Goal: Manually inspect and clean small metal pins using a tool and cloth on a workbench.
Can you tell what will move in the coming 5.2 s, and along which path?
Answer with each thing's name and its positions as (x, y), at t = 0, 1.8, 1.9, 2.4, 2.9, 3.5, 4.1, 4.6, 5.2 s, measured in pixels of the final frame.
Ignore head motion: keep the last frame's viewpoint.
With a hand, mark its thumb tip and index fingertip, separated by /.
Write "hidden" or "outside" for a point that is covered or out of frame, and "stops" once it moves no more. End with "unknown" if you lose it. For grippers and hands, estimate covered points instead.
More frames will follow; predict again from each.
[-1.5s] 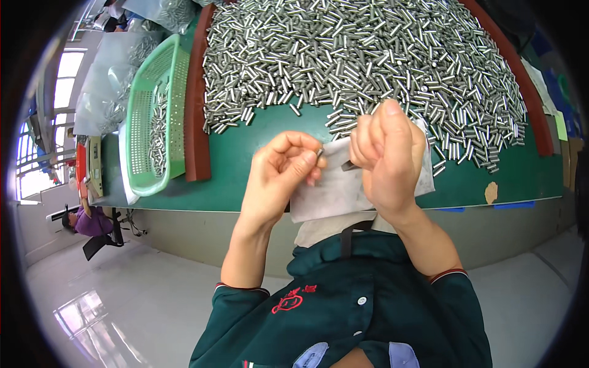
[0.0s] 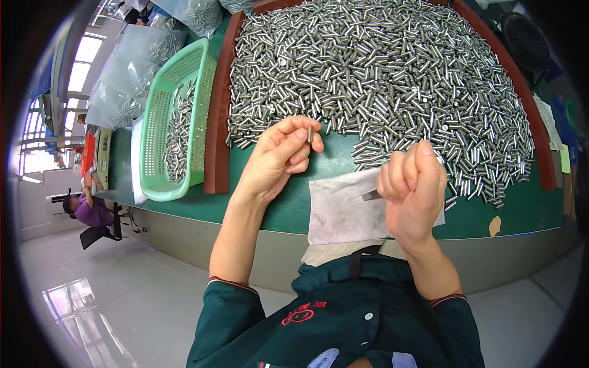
handful of small metal pins: (310, 134) (300, 140) (301, 138) (305, 132) (319, 121) (301, 137) (305, 129) (317, 128) (298, 138)
left hand: (303, 130)/(316, 127) (298, 118)/(312, 123) (311, 124)/(312, 134) (329, 131)/(320, 132) (323, 123)/(325, 129) (302, 114)/(314, 128) (324, 116)/(323, 117) (309, 120)/(322, 113) (294, 112)/(302, 120)

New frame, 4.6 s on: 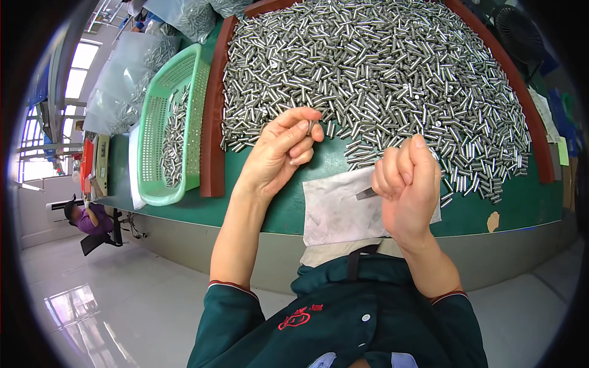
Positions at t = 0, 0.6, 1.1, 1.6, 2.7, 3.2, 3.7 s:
handful of small metal pins: (309, 129) (291, 140) (306, 132) (295, 136) (318, 127) (313, 124) hidden
left hand: (301, 121)/(314, 113) (286, 113)/(295, 121) (295, 122)/(304, 125) (287, 112)/(305, 116) (315, 122)/(320, 128) (306, 119)/(321, 117) (329, 132)/(316, 129)

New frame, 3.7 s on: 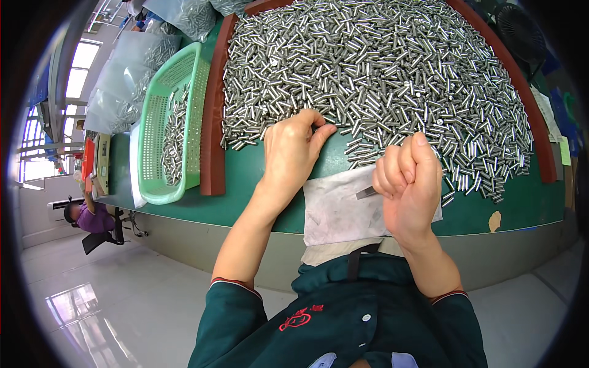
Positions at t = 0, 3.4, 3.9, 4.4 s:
handful of small metal pins: hidden (291, 134) (305, 124) (301, 126)
left hand: (328, 130)/(315, 128) (316, 124)/(312, 124) (298, 117)/(305, 125) (290, 111)/(309, 117)

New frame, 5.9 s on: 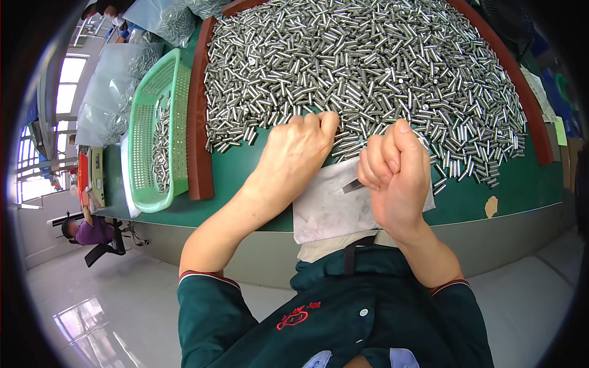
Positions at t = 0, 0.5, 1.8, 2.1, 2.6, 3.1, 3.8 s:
handful of small metal pins: hidden (293, 110) (298, 115) (300, 120) (303, 128) (307, 135) (292, 110)
left hand: (310, 136)/(314, 132) (290, 112)/(292, 115) (292, 115)/(306, 110) (289, 121)/(293, 132) (307, 147)/(315, 135) (317, 138)/(315, 130) (288, 112)/(296, 114)

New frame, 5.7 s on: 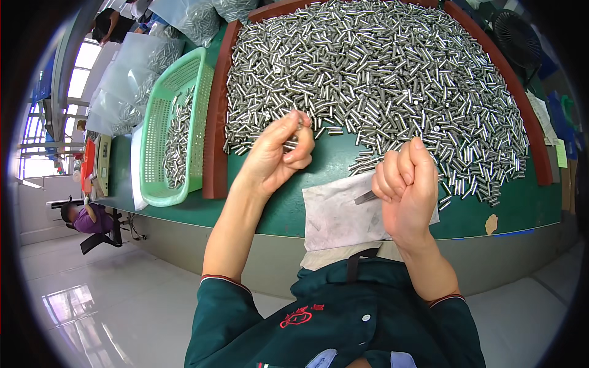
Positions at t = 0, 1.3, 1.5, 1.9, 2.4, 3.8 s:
handful of small metal pins: (291, 143) hidden hidden (334, 129) (334, 124) (326, 135)
left hand: (288, 112)/(303, 123) (337, 143)/(335, 142) (337, 144)/(335, 140) (339, 134)/(338, 126) (333, 128)/(336, 121) (321, 138)/(315, 134)

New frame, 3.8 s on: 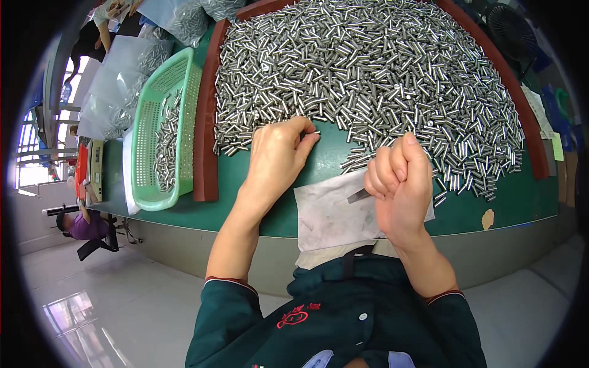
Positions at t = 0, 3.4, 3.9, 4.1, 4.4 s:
handful of small metal pins: (316, 133) (317, 127) (289, 129) hidden hidden
left hand: (311, 137)/(305, 133) (311, 121)/(326, 125) (299, 125)/(293, 124) (295, 129)/(309, 117) (300, 128)/(310, 118)

